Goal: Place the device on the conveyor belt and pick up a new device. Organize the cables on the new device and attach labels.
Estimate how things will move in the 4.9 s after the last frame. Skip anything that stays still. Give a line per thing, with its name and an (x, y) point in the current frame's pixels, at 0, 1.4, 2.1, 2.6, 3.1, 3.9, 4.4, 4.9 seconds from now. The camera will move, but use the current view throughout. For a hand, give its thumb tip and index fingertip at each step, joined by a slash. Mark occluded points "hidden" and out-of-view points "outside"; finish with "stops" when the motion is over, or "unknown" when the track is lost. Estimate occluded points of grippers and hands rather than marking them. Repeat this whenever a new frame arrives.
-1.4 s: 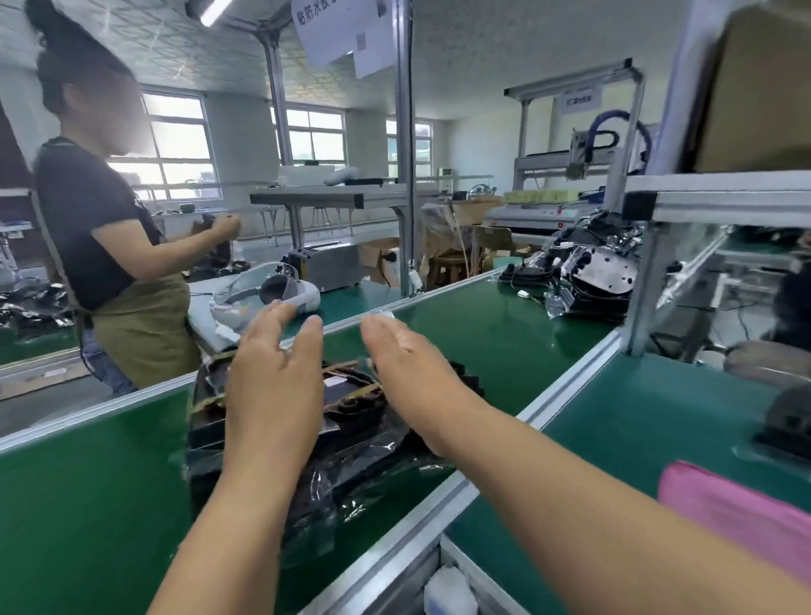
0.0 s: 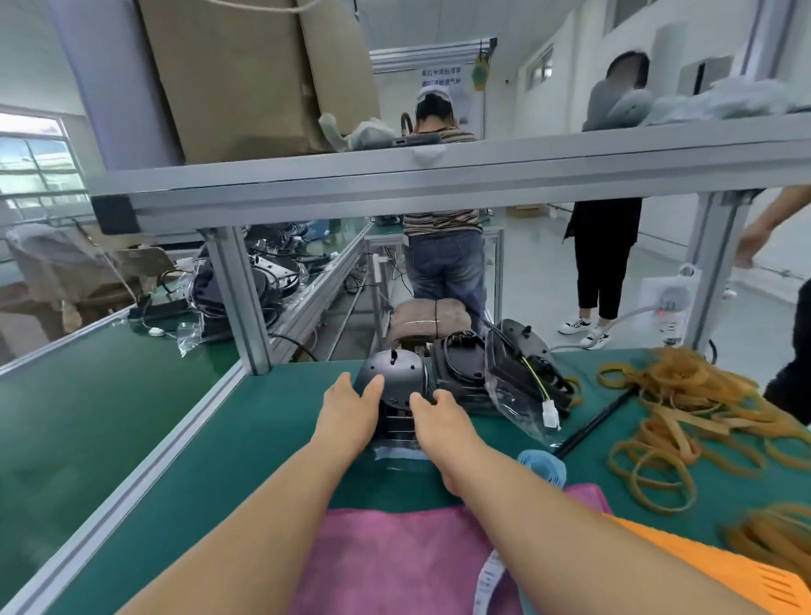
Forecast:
black tail light with cable and red lens: (395, 399) outside outside outside outside outside outside outside
left hand: (376, 376)/(343, 371) outside (395, 483)/(368, 524) (345, 449)/(355, 463) (292, 445)/(304, 462) (395, 453)/(382, 448) (302, 480)/(278, 489) outside
right hand: (419, 389)/(431, 387) outside outside outside outside outside outside outside

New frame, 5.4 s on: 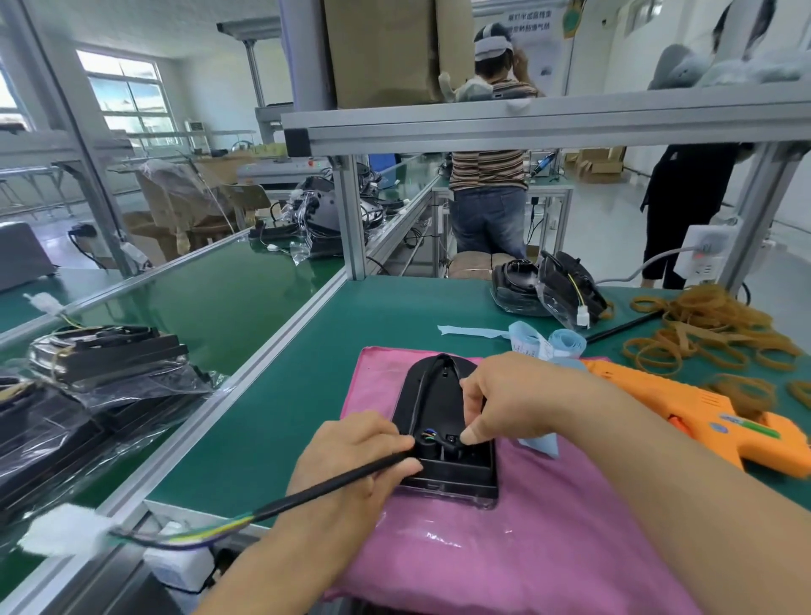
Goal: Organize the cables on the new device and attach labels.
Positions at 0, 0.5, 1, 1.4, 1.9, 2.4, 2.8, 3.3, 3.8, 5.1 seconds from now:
left hand: (418, 460)/(417, 446) (451, 470)/(433, 459) (471, 470)/(418, 454) (482, 403)/(511, 399) (478, 392)/(465, 426) (464, 388)/(466, 425) (469, 391)/(461, 419) (450, 395)/(469, 380) (455, 404)/(473, 403) (376, 338)/(399, 346)
right hand: (460, 439)/(474, 430) (458, 435)/(461, 431) (489, 411)/(470, 429) (495, 395)/(496, 420) (487, 420)/(499, 411) (481, 436)/(478, 425) (467, 431)/(491, 406) (463, 386)/(470, 387) (470, 386)/(458, 392) (611, 326)/(605, 338)

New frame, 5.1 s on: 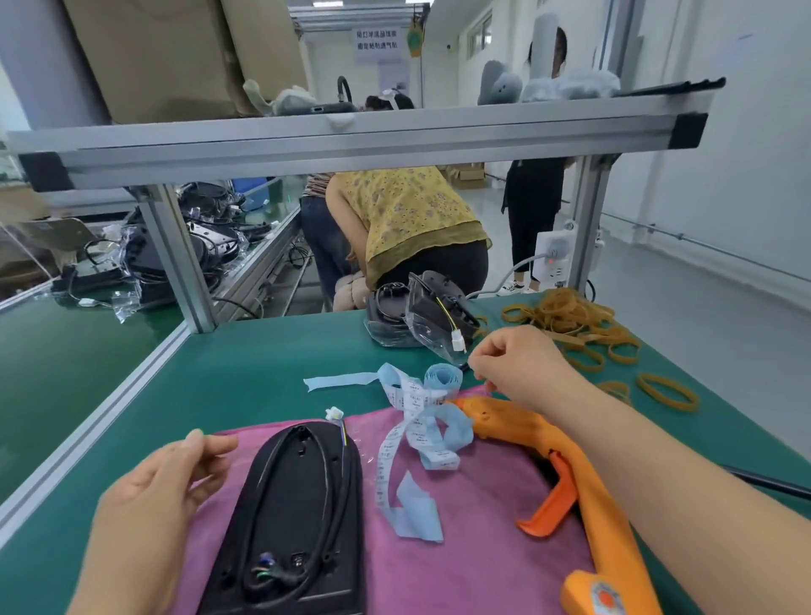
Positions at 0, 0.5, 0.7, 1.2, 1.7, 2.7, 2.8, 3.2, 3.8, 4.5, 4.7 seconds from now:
light blue label strip: (418, 429) (410, 445) (420, 451) (434, 430) (426, 423) (438, 415) (421, 414) (406, 425) stops
small white label: hidden hidden hidden hidden (423, 380) (392, 395) (363, 402) (343, 437) (287, 420) (294, 486) (296, 487)
left hand: (196, 436)/(230, 442) (209, 447)/(233, 442) (248, 401)/(270, 393) (433, 421)/(438, 430) (400, 358)/(382, 342) (377, 376)/(386, 375) (355, 384)/(377, 380) (338, 392)/(359, 327) (291, 414)/(275, 438) (298, 468)/(265, 480) (301, 472)/(261, 487)
right hand: (481, 359)/(477, 372) (414, 400)/(397, 393) (427, 405)/(404, 408) (434, 359)/(422, 346) (423, 399)/(410, 397) (446, 367)/(457, 397) (444, 372)/(453, 360) (344, 406)/(346, 380) (333, 424)/(330, 397) (330, 469)/(295, 464) (332, 483)/(297, 476)

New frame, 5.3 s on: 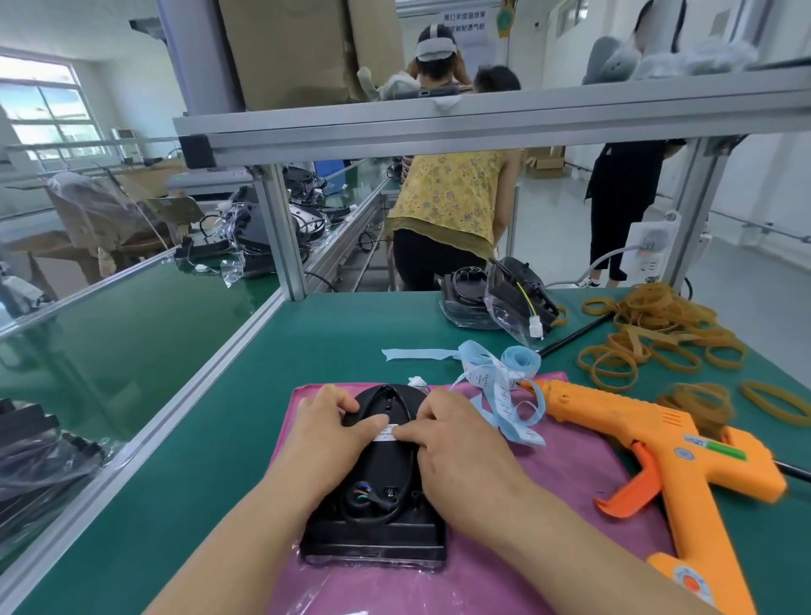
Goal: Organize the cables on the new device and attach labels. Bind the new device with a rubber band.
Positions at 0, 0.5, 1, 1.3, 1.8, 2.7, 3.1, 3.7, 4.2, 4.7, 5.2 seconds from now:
black tail light with cable and red lens: (379, 474) (379, 474) (379, 474) (379, 474) (379, 474) (393, 463) (410, 448) (427, 448) (433, 423) (439, 420) (439, 420)
light blue label strip: (499, 388) (499, 388) (499, 388) (499, 388) (499, 388) (480, 347) (481, 318) (487, 300) (516, 313) (542, 400) (542, 400)
small white label: (387, 432) (386, 432) (386, 432) (386, 432) (386, 432) (387, 438) (402, 435) (422, 436) (428, 412) (437, 409) (436, 409)
tan rubber band: hidden hidden hidden (477, 374) (333, 366) (324, 366) (302, 360) (316, 354) (391, 339) (403, 338) (401, 337)
left hand: (387, 416)/(358, 410) (387, 409)/(355, 404) (360, 345)/(366, 356) (416, 336)/(429, 330) (333, 367)/(333, 388) (331, 361)/(333, 382) (289, 358)/(315, 330) (333, 316)/(401, 327) (423, 387)/(428, 295) (439, 380)/(438, 305) (436, 381)/(438, 301)
right hand: (420, 442)/(381, 425) (561, 339)/(550, 345) (595, 363)/(604, 370) (493, 347)/(479, 357) (424, 404)/(454, 419) (411, 380)/(401, 348) (423, 380)/(423, 309) (434, 367)/(444, 280) (448, 310)/(479, 257) (524, 318)/(540, 350) (456, 326)/(461, 294)

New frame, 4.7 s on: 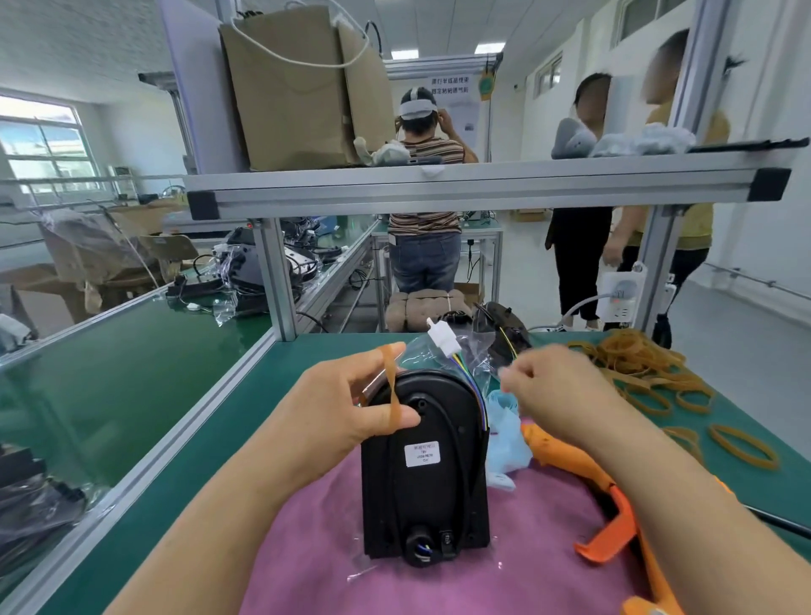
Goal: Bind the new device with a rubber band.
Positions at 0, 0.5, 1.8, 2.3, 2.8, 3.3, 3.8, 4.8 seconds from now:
tan rubber band: (392, 385) (390, 385) (396, 386) (406, 384) (424, 382) (454, 394) (452, 402) (444, 401)
left hand: (424, 425)/(424, 354) (421, 427)/(423, 352) (430, 441)/(420, 329) (428, 422)/(432, 371) (429, 412)/(441, 345) (427, 417)/(423, 356) (427, 419)/(425, 360) (426, 425)/(433, 363)
right hand: (503, 365)/(518, 396) (440, 374)/(445, 345) (415, 395)/(415, 393) (396, 362)/(411, 377) (430, 355)/(439, 364) (489, 374)/(499, 371) (491, 390)/(483, 398) (469, 370)/(447, 330)

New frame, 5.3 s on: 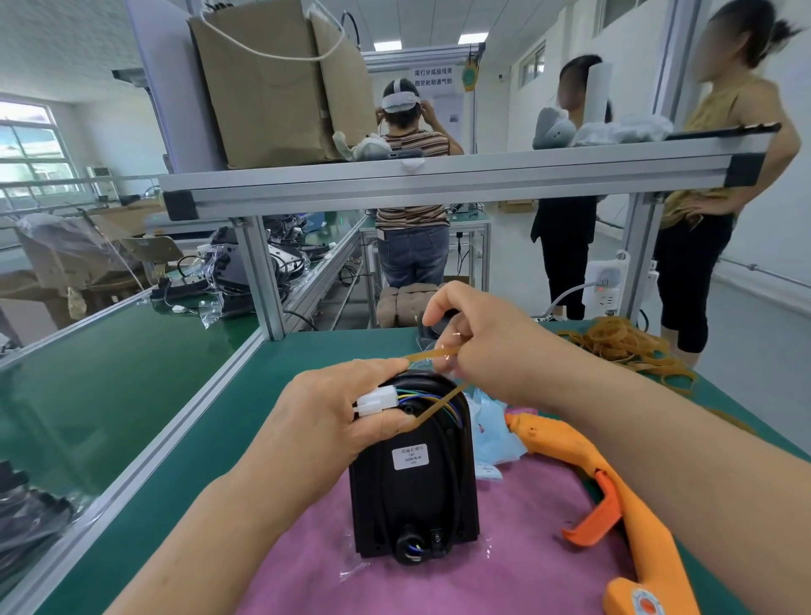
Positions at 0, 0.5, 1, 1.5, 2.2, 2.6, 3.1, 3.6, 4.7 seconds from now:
black tail light with cable and red lens: (413, 464) (412, 465) (412, 465) (411, 462) (411, 464) (411, 462) (410, 465) (406, 451) (365, 396)
small white label: (409, 457) (410, 459) (409, 456) (409, 455) (410, 456) (409, 454) (410, 458) (407, 439) hidden
tan rubber band: (437, 384) (442, 383) (445, 409) (441, 414) (381, 420) (376, 420) (381, 427) (386, 404) (409, 496)
left hand: (410, 418)/(409, 356) (410, 421)/(408, 358) (411, 418)/(408, 359) (407, 419)/(407, 362) (331, 360)/(371, 367) (319, 389)/(358, 387) (318, 351)/(358, 375) (326, 453)/(358, 416) (353, 402)/(361, 399)
right hand: (449, 361)/(429, 329) (468, 342)/(429, 323) (468, 401)/(435, 371) (497, 405)/(475, 397) (411, 426)/(403, 362) (411, 421)/(400, 366) (412, 427)/(397, 381) (412, 404)/(397, 364) (459, 324)/(417, 361)

